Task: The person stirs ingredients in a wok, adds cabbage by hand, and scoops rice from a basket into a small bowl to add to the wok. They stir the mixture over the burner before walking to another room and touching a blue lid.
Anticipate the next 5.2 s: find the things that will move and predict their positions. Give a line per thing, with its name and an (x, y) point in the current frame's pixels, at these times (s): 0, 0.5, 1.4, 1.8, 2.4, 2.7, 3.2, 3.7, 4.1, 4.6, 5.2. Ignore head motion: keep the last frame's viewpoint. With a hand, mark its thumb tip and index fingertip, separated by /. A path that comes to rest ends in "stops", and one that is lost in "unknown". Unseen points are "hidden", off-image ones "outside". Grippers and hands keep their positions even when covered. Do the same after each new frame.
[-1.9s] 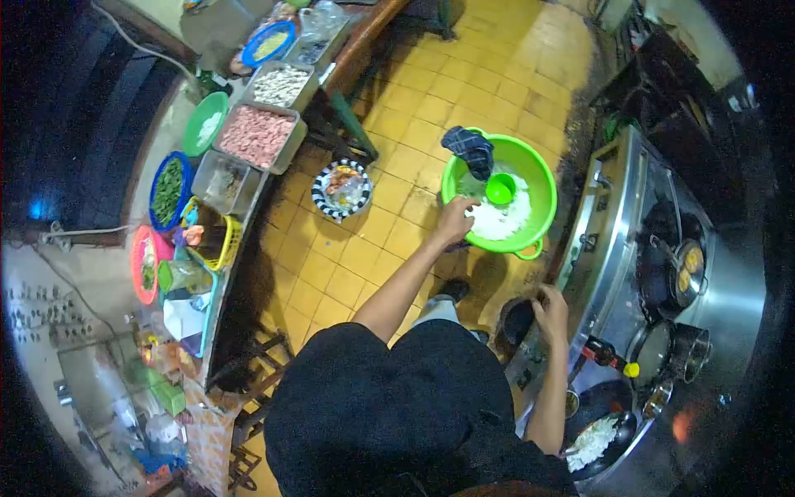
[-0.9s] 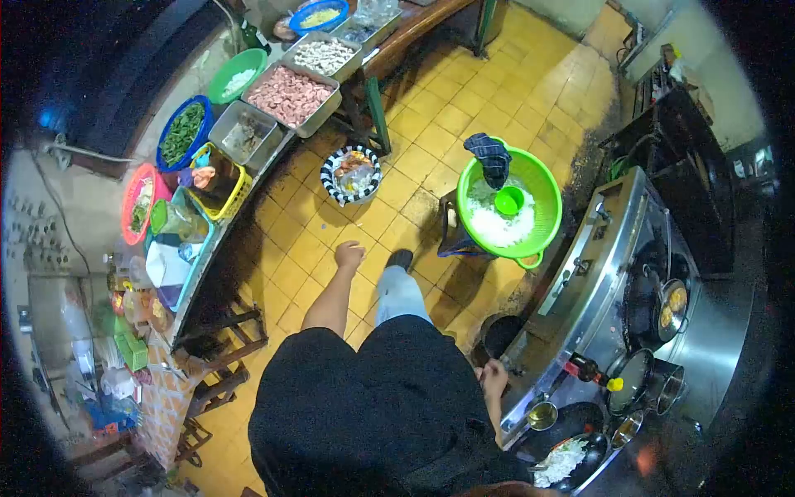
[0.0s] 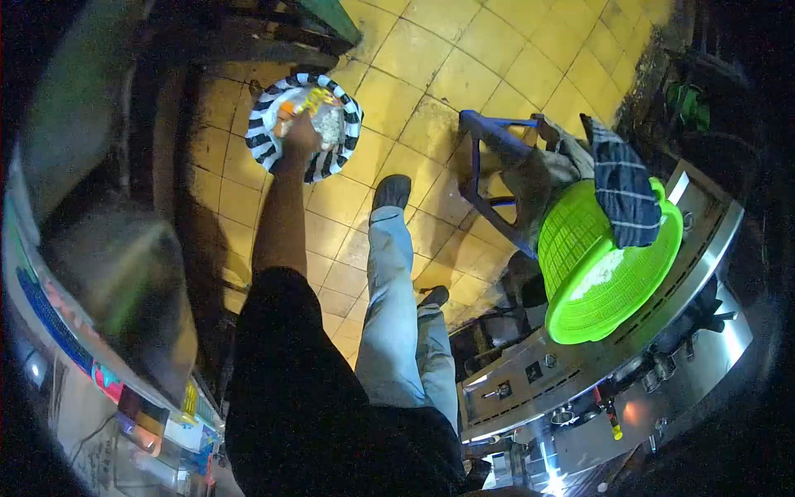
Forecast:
long metal ladle with dark grip: hidden hidden hidden hidden hidden (551, 481) (543, 433) (551, 463) (558, 463) (572, 487) (564, 482)
clear plastic wrapper with yellow print: (322, 114) (316, 133) (320, 127) (314, 134) (331, 221) hidden hidden hidden hidden hidden hidden
left hand: (312, 133)/(306, 115) (324, 174)/(319, 156) (328, 142)/(326, 122) (311, 137)/(298, 133) (390, 340)/(381, 330) (440, 369)/(436, 361) (529, 345)/(526, 338) (518, 354)/(514, 347) (533, 358)/(533, 354) (503, 368)/(506, 361) (528, 369)/(520, 371)
right hand: (473, 439)/(471, 437) (475, 442)/(472, 440) (471, 451)/(467, 449) (474, 442)/(470, 442) (496, 429)/(490, 431) (536, 485)/(538, 483) (532, 432)/(528, 425) (523, 464)/(525, 466) (537, 471)/(539, 466) outside (574, 496)/(573, 493)

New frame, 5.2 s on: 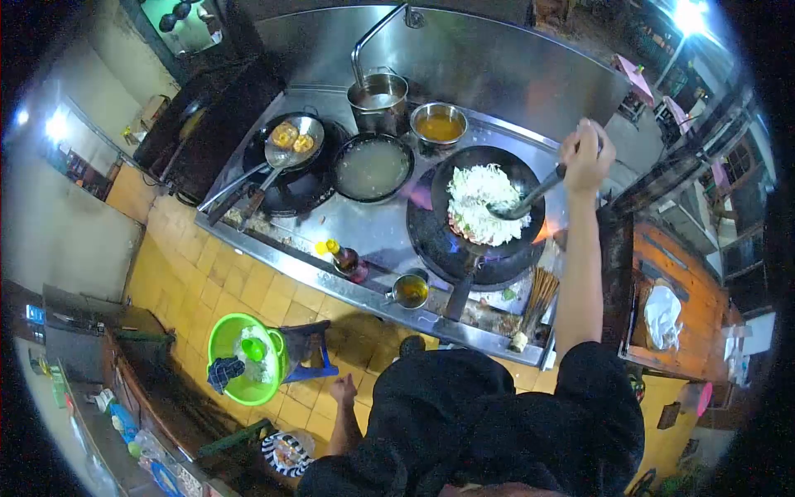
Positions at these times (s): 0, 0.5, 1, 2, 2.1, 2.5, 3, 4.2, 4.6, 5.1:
long metal ladle with dark grip: (530, 199) (529, 197) (523, 205) (523, 192) (533, 198) (528, 195) (522, 186) (525, 219) (521, 205) (524, 195)
left hand: (350, 372)/(350, 381) (359, 373)/(358, 387) (360, 374)/(359, 384) (361, 381)/(364, 397) (358, 374)/(363, 390) (367, 381)/(369, 388) (366, 377)/(366, 389) (370, 367)/(369, 378) (374, 375)/(375, 380) (371, 380)/(372, 383)
right hand: (566, 117)/(558, 128) (559, 126)/(554, 141) (575, 143)/(567, 162) (535, 149)/(533, 164) (546, 144)/(543, 158) (546, 138)/(543, 152) (562, 136)/(557, 152) (535, 149)/(530, 165) (536, 153)/(532, 169) (552, 158)/(547, 171)

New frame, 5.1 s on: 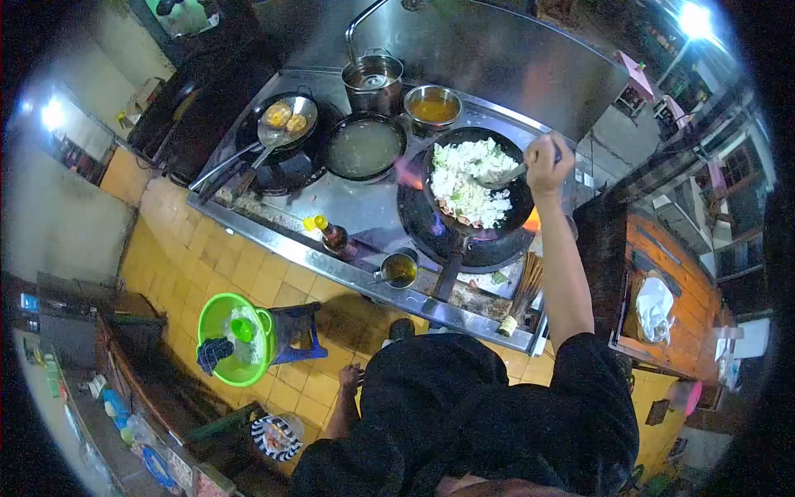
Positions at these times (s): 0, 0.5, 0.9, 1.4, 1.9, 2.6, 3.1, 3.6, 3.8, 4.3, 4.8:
black wok with long handle: (477, 181) (477, 181) (477, 181) (477, 181) (477, 181) (487, 209) (480, 209) (482, 207) (484, 204) (481, 182) (474, 179)
long metal ladle with dark grip: (514, 173) (497, 165) (513, 194) (517, 191) (516, 184) (511, 243) (502, 255) (509, 244) (533, 227) (511, 201) (490, 166)
left hand: (359, 362)/(360, 365) (354, 358)/(353, 369) (360, 330)/(362, 335) (373, 341)/(368, 343) (430, 296)/(432, 305) (503, 275)/(501, 282) (482, 287)/(479, 294) (473, 296)/(468, 301) (467, 303)/(464, 307) (449, 297)/(445, 286) (413, 309)/(410, 303)
right hand: (543, 137)/(538, 149) (548, 114)/(539, 132) (557, 121)/(550, 137) (550, 148)/(540, 162) (571, 150)/(550, 161) (549, 312)/(550, 281) (545, 327)/(543, 300) (544, 320)/(545, 294) (564, 322)/(572, 297) (561, 235)/(551, 223) (527, 116)/(525, 128)

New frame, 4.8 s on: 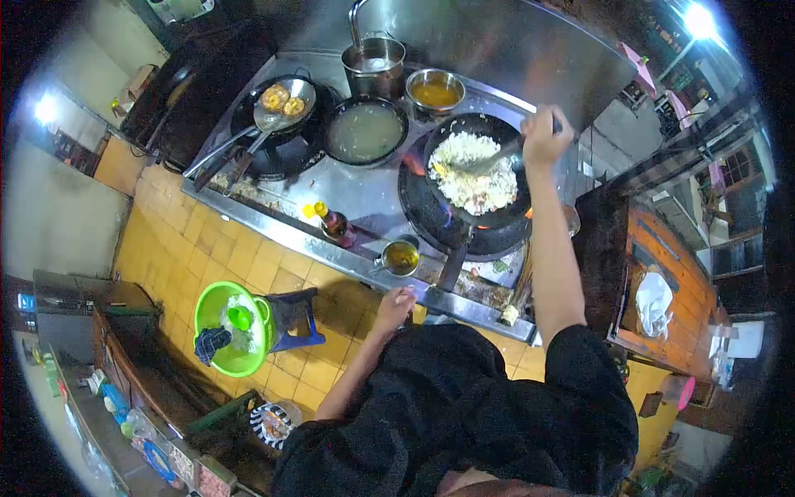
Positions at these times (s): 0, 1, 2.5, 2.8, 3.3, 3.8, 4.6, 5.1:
long metal ladle with dark grip: (501, 155) (502, 176) (520, 195) (512, 182) (507, 164) (519, 185) (505, 162) (505, 177)
left hand: (415, 299)/(411, 292) (413, 295)/(411, 293) (404, 291)/(406, 296) (399, 293)/(401, 297) (407, 295)/(408, 298) (432, 293)/(430, 292) (407, 301)/(409, 302) (448, 285)/(441, 281)
right hand: (541, 106)/(537, 118) (544, 123)/(536, 141) (541, 163)/(535, 177) (552, 154)/(543, 166) (571, 143)/(552, 153) (562, 155)/(549, 167) (553, 109)/(542, 128) (533, 196)/(528, 190)

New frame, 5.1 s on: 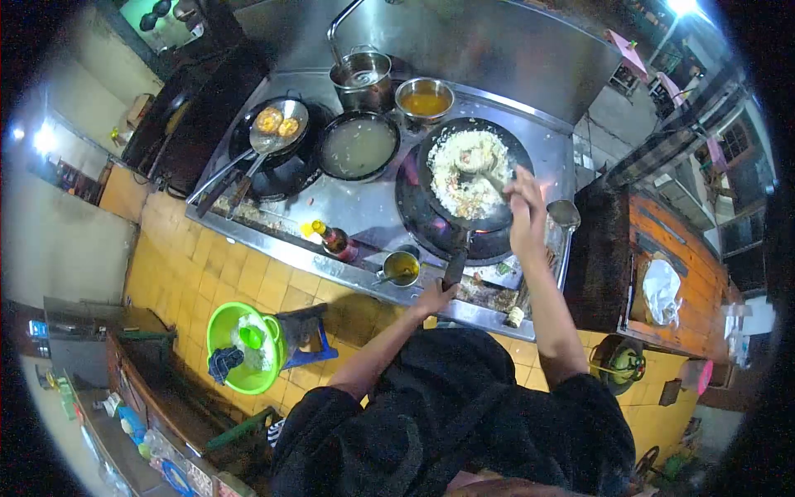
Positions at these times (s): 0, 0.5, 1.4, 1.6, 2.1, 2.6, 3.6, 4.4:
black wok with long handle: (473, 173) (478, 202) (480, 204) (491, 200) (481, 176) (485, 201) (480, 178) (468, 171)
long metal ladle with dark grip: (492, 180) (502, 231) (504, 249) (526, 222) (501, 194) (494, 234) (500, 216) (508, 165)
left hand: (451, 291)/(444, 288) (516, 277)/(512, 284) (468, 266)/(467, 276) (476, 310)/(473, 316) (466, 268)/(463, 267) (487, 268)/(483, 274) (469, 266)/(466, 267) (410, 296)/(407, 284)
right hand: (522, 196)/(517, 191) (555, 304)/(554, 269) (538, 314)/(537, 288) (559, 303)/(564, 270) (519, 247)/(520, 250) (558, 306)/(554, 281) (511, 275)/(517, 277) (558, 120)/(546, 139)

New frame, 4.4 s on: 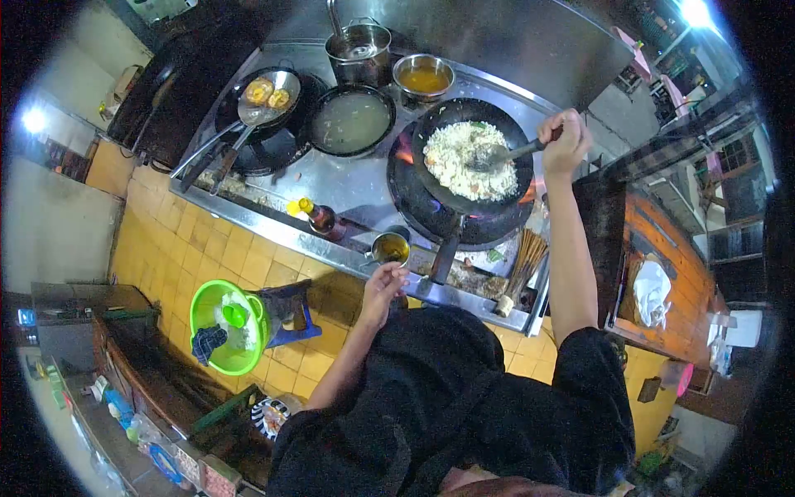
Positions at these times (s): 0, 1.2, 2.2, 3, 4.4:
black wok with long handle: (472, 158) (472, 158) (476, 157) (474, 192) (476, 195)
long metal ladle with dark grip: (514, 153) (512, 157) (512, 177) (500, 237) (497, 225)
left hand: (400, 282)/(397, 268) (404, 274)/(402, 267) (440, 271)/(428, 260) (462, 261)/(460, 267) (500, 269)/(495, 276)
right hand: (572, 113)/(557, 130) (566, 114)/(553, 132) (557, 170)/(542, 175) (553, 312)/(547, 278) (543, 293)/(549, 279)

